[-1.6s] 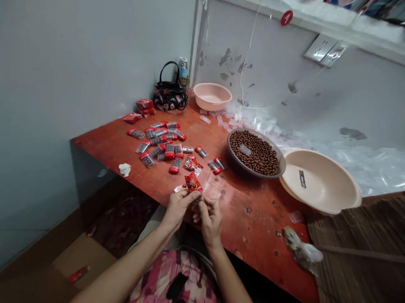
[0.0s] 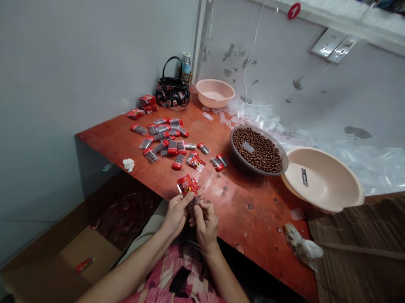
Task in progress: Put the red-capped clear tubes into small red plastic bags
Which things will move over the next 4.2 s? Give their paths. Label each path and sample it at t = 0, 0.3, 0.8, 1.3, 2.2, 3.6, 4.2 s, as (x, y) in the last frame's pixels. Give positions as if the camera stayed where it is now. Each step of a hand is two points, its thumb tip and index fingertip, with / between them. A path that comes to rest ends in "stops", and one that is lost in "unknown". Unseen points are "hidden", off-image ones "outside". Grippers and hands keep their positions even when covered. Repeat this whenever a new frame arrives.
small red plastic bag: (188, 185) (191, 187) (191, 186) (193, 184) (196, 186) (192, 191) (192, 188)
left hand: (193, 194)/(200, 196) (195, 199)/(199, 201) (192, 196)/(198, 200) (190, 193)/(197, 195) (196, 202)/(199, 207) (195, 200)/(200, 199) (192, 193)/(194, 190)
right hand: (198, 208)/(198, 208) (201, 204)/(200, 207) (201, 206)/(202, 205) (203, 202)/(197, 207) (199, 205)/(195, 215) (196, 207)/(192, 217) (196, 209)/(193, 210)

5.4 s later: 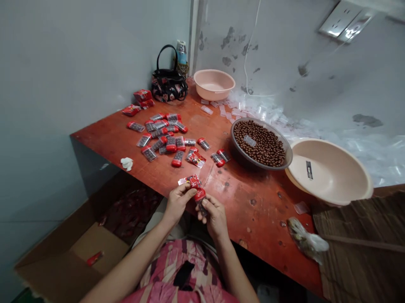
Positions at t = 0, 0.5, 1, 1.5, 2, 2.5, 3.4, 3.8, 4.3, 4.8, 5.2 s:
small red plastic bag: (193, 183) (194, 183) (193, 183) (191, 181) (204, 190) (210, 188) (204, 186) (200, 182) (199, 179) (204, 180) (206, 179)
red-capped clear tube: (201, 200) (203, 203) (203, 204) (200, 206) (221, 187) (222, 188) (222, 183) (222, 186) (216, 193) stops
left hand: (195, 189)/(196, 190) (197, 190)/(197, 196) (197, 191)/(193, 199) (190, 181)/(191, 183) (205, 191)/(205, 188) (199, 190)/(201, 183) (205, 182)/(205, 186) (203, 180)/(202, 182) (198, 177)/(197, 177) (203, 179)/(202, 179) (207, 179)/(206, 178)
right hand: (205, 199)/(199, 195) (206, 200)/(201, 199) (206, 202)/(200, 201) (204, 203)/(199, 205) (220, 186)/(219, 174) (217, 180)/(218, 177) (224, 176)/(222, 173) (222, 190)/(226, 187) (222, 199)/(220, 197) (218, 203)/(218, 200) (218, 203)/(218, 201)

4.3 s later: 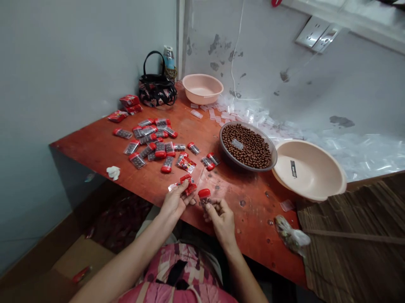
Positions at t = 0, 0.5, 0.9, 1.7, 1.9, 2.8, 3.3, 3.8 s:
small red plastic bag: (189, 185) (194, 186) (195, 185) (197, 183) (198, 183) stops
left hand: (187, 183)/(187, 183) (193, 185)/(192, 185) (197, 185)/(196, 184) (198, 182)/(198, 184) (199, 182)/(199, 185) (206, 194)/(208, 199) (200, 192)/(201, 200) (195, 197)/(196, 192)

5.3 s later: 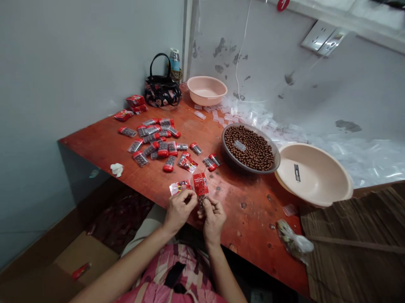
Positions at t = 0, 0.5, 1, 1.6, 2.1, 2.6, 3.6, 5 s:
small red plastic bag: (201, 184) (189, 182) (192, 197) hidden hidden hidden hidden hidden
red-capped clear tube: (203, 200) (195, 197) (194, 201) hidden hidden hidden hidden hidden
red-capped clear tube: (209, 164) (209, 164) (209, 164) (209, 164) (209, 164) (209, 164) (202, 191) (200, 195)
small red plastic bag: (180, 187) (180, 187) (180, 187) (180, 187) (181, 188) (186, 197) (179, 179) (198, 179)
left hand: (196, 197)/(197, 199) (195, 188)/(197, 192) (197, 202)/(199, 210) (173, 200)/(176, 186) (178, 189)/(184, 185) (186, 195)/(189, 198) (179, 178)/(179, 179) (200, 186)/(201, 189)
right hand: (207, 200)/(206, 198) (201, 204)/(201, 197) (197, 204)/(204, 205) (195, 199)/(195, 203) (193, 192)/(195, 190) (194, 192)/(194, 180) (200, 198)/(200, 197) (199, 200)/(197, 202)

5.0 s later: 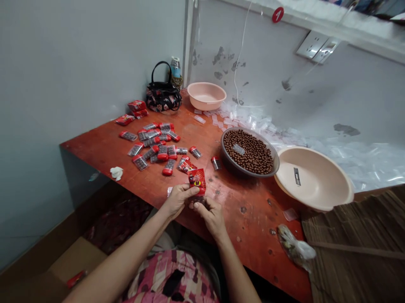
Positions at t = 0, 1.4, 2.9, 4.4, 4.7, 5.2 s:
red-capped clear tube: (199, 199) (197, 198) (195, 204) (191, 205) (187, 206) (171, 200)
small red plastic bag: (197, 182) (192, 182) (191, 187) (186, 192) (185, 188) (170, 197)
left hand: (199, 190)/(200, 192) (193, 190)/(196, 194) (193, 196)/(194, 199) (192, 201)/(198, 201) (190, 197)/(196, 197) (168, 207)/(175, 206)
right hand: (197, 204)/(195, 206) (199, 202)/(199, 209) (195, 210)/(195, 214) (195, 208)/(193, 218) (193, 210)/(189, 210) (184, 208)/(187, 211)

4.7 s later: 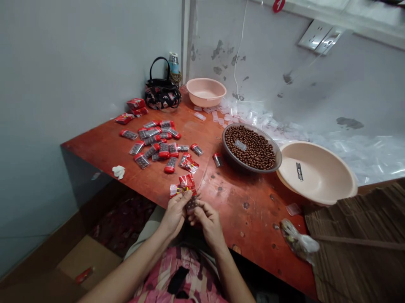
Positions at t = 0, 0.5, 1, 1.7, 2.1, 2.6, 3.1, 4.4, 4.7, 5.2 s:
red-capped clear tube: (190, 202) (174, 196) hidden hidden hidden hidden hidden hidden hidden hidden
red-capped clear tube: (217, 160) (217, 160) (217, 160) (217, 160) (217, 160) (217, 160) (215, 158) (193, 194) (194, 194) (196, 193)
small red plastic bag: (187, 185) (173, 194) hidden hidden hidden hidden hidden hidden hidden hidden
small red plastic bag: (175, 189) (175, 189) (175, 189) (177, 184) (181, 184) (176, 186) (175, 186) (183, 180) stops
left hand: (192, 193)/(199, 194) (171, 203)/(179, 203) (174, 192)/(179, 182) (180, 192)/(184, 186) (181, 194)/(184, 184) (172, 191)/(173, 193) (172, 191)/(170, 191) (187, 187)/(189, 190) (190, 189)/(192, 195) (191, 190)/(191, 192)
right hand: (196, 207)/(192, 206) (187, 205)/(190, 208) (187, 204)/(183, 201) (191, 190)/(186, 188) (186, 184)/(185, 179) (183, 181)/(186, 177) (212, 160)/(216, 159) (194, 198)/(191, 196) stops

